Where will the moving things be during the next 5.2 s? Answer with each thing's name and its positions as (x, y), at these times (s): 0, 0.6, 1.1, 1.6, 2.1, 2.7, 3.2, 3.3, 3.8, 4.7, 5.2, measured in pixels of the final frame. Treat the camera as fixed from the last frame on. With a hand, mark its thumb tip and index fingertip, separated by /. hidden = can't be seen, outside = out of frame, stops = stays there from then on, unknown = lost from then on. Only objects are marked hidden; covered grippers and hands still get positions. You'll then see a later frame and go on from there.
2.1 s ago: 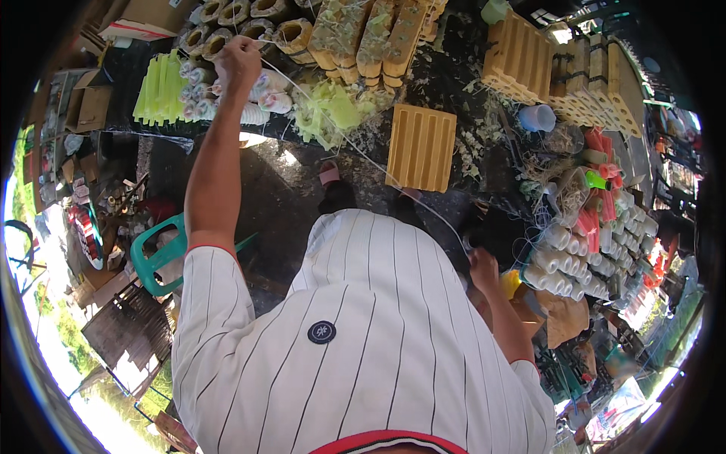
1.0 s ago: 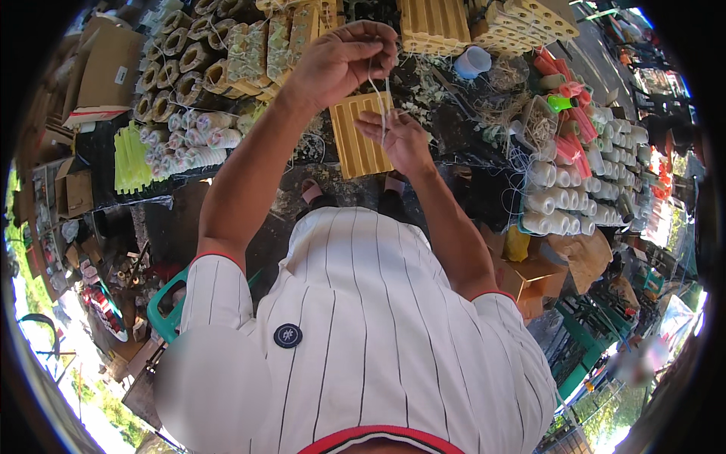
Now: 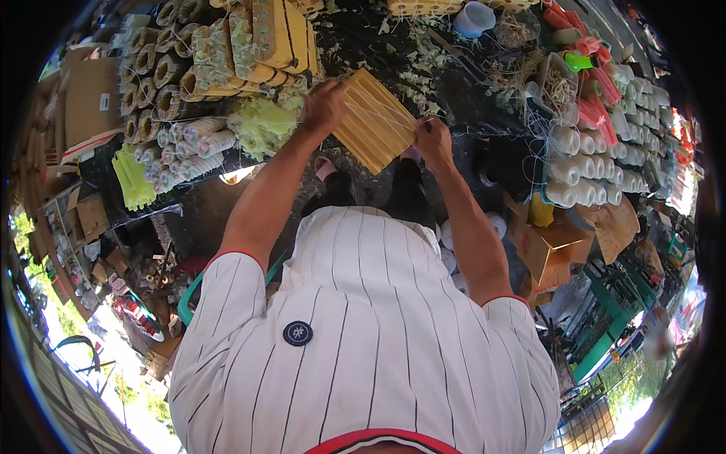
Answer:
white wick string: hidden hidden hidden hidden hidden hidden hidden hidden hidden (270, 167) (197, 138)
left hand: (342, 95)/(348, 85) (346, 85)/(355, 75) (341, 82)/(350, 75) (346, 75)/(352, 72) (344, 79)/(350, 75) (346, 83)/(349, 70) (342, 85)/(355, 66) (341, 85)/(357, 67) (341, 86)/(356, 73) (294, 211)/(290, 198) (245, 160)/(216, 140)
right hand: (419, 121)/(416, 129) (420, 140)/(416, 143) (418, 139)/(413, 142) (418, 141)/(414, 145) (421, 140)/(416, 142) (425, 141)/(414, 145) (421, 144)/(413, 147) (418, 144)/(412, 144) (416, 145)/(415, 143) (277, 127)/(276, 124) (252, 136)/(250, 131)

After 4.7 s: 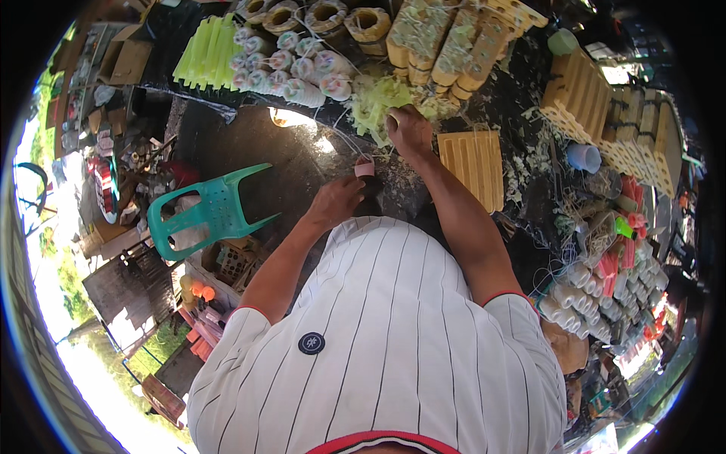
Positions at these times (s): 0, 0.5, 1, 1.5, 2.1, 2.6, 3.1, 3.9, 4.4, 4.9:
white wick string: (361, 145) (338, 74) (592, 162) (598, 242) (444, 201) (454, 173) stops
left hand: (359, 199)/(363, 185) (386, 134)/(384, 98) (596, 121)/(653, 149) unknown
right hand: (393, 117)/(395, 114) (399, 117)/(401, 112) (549, 171)/(539, 166) (565, 185)/(541, 194) (458, 229)/(450, 235) (460, 216)/(455, 214) (447, 221)/(454, 216) (449, 231)/(459, 226) (459, 240)/(466, 236) (467, 238)/(474, 234)

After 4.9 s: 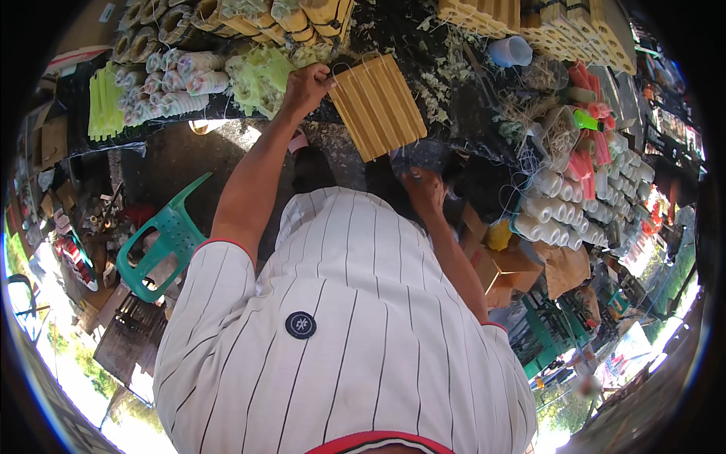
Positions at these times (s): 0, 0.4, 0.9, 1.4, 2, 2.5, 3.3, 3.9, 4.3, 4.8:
yellow grooved mold half: (377, 108) (377, 108) (377, 108) (377, 108) (377, 108) (377, 112) (381, 119) (353, 118) (327, 97) (383, 95)
yellow grooved mold half: (481, 9) (481, 9) outside outside (398, 124) (369, 108) (370, 114) (366, 111) (341, 100) (407, 103)
small dark thread snips: hidden hidden hidden hidden hidden hidden hidden hidden (416, 73) (416, 96)
left hand: (335, 81)/(327, 69) (312, 80)/(308, 77) (340, 136)/(333, 126) (389, 102)/(380, 82) (378, 149)/(367, 138) (360, 128)/(345, 124) (364, 130)/(347, 118) (350, 139)/(330, 110) (303, 137)/(286, 109) (346, 118)/(349, 93)
right hand: (405, 176)/(413, 170) (419, 170)/(425, 164) outside (556, 6)/outside (425, 134)/(426, 125) (408, 112)/(415, 110) (404, 118)/(412, 113) (391, 88)/(374, 93) (414, 68)/(415, 69) (416, 97)/(413, 93)

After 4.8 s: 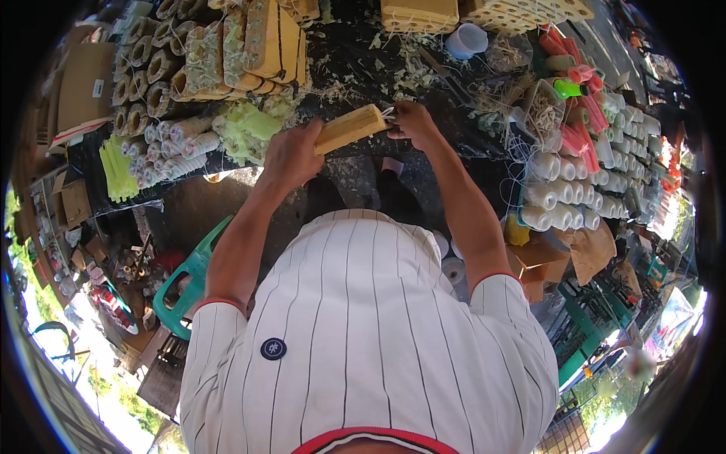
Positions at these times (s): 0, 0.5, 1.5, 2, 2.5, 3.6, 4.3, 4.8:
yellow grooved mold half: (348, 124) (369, 124) (361, 123) (364, 121) (347, 145) (398, 71) outside outside
yellow grooved mold half: (352, 133) (371, 133) (361, 132) (367, 130) (348, 147) (398, 67) outside outside
black rubber band: hidden hidden (292, 193) (352, 131) (354, 127) (402, 39) outside hidden
left hand: (319, 154)/(316, 130) (331, 145)/(337, 126) (342, 142)/(342, 126) (326, 141)/(324, 125) (321, 168)/(327, 139) (385, 90)/(382, 74) outside (355, 116)/(332, 106)
right hand: (389, 115)/(386, 111) (399, 114)/(397, 102) (374, 128)/(365, 120) (392, 155)/(395, 149) (412, 116)/(410, 96) (425, 92)/(417, 81) outside/(447, 5) (422, 84)/(427, 73)

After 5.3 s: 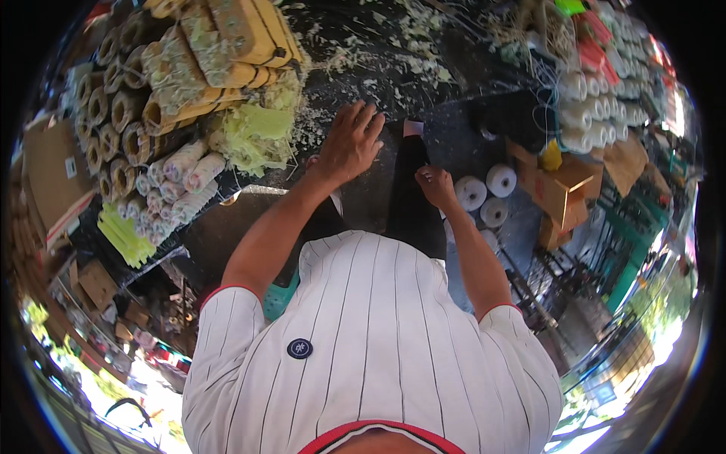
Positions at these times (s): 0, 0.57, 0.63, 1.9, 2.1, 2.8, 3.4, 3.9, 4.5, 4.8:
small dark thread snips: hidden (385, 127) (385, 127) (436, 108) (421, 61) hidden hidden hidden hidden hidden
yellow wax-filled candle mold: (255, 31) (255, 31) (255, 31) (255, 31) (255, 31) (237, 15) (260, 5) outside (344, 32) (344, 37)
black rubber band: hidden hidden hidden hidden hidden hidden (253, 26) (286, 15) (324, 33) (345, 46)
left hand: (376, 144)/(377, 117) (349, 133)/(378, 89) (347, 127)/(383, 86) (395, 146)/(395, 92) (377, 130)/(361, 92) (335, 155)/(310, 137) (250, 61)/(219, 30) (248, 67)/(201, 48) (382, 76)/(320, 42) (380, 74)/(318, 43)
right hand: (415, 175)/(417, 174) (371, 163)/(372, 163) (373, 152)/(374, 152) (427, 112)/(431, 100) (409, 64)/(412, 50) (227, 29)/(251, 8) (262, 6)/outside (279, 5)/outside (343, 53)/(352, 26) (381, 68)/(372, 78)

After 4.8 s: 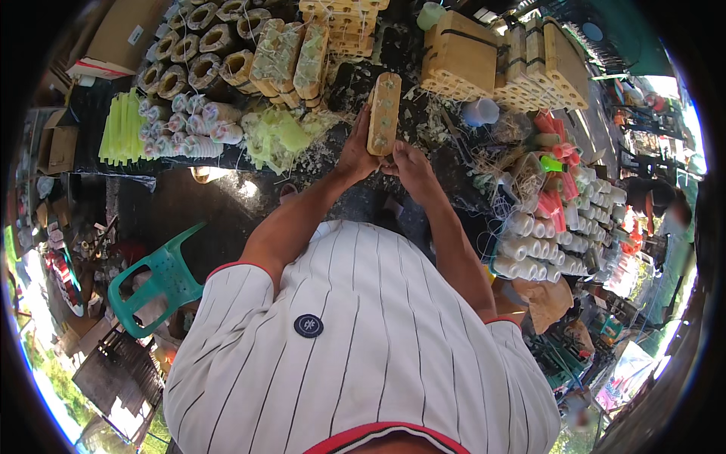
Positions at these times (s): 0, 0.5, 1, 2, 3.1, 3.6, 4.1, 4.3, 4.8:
yellow wax-filled candle mold: (385, 113) (392, 112) (386, 101) (339, 155) (334, 194) (365, 182) (376, 176) stops
black rubber band: (383, 119) (395, 149) (450, 74) hidden hidden hidden hidden hidden hidden
dark metal scraper: hidden hidden hidden hidden hidden hidden (443, 164) (443, 163) (411, 208)
left hand: (388, 151)/(366, 106) (390, 144)/(376, 107) (394, 121)/(382, 76) (320, 158)/(313, 140) (304, 207)/(303, 184) (321, 149)/(338, 149) (356, 178)/(363, 175) (355, 176)/(362, 175) (348, 162)/(367, 164)
right hand: (394, 146)/(382, 150) (398, 150)/(398, 159) (458, 68)/(456, 66) (413, 143)/(414, 140) (371, 72)/(384, 63) (399, 172)/(387, 172) (437, 177)/(461, 165) (442, 175)/(457, 165) (445, 216)/(411, 200)

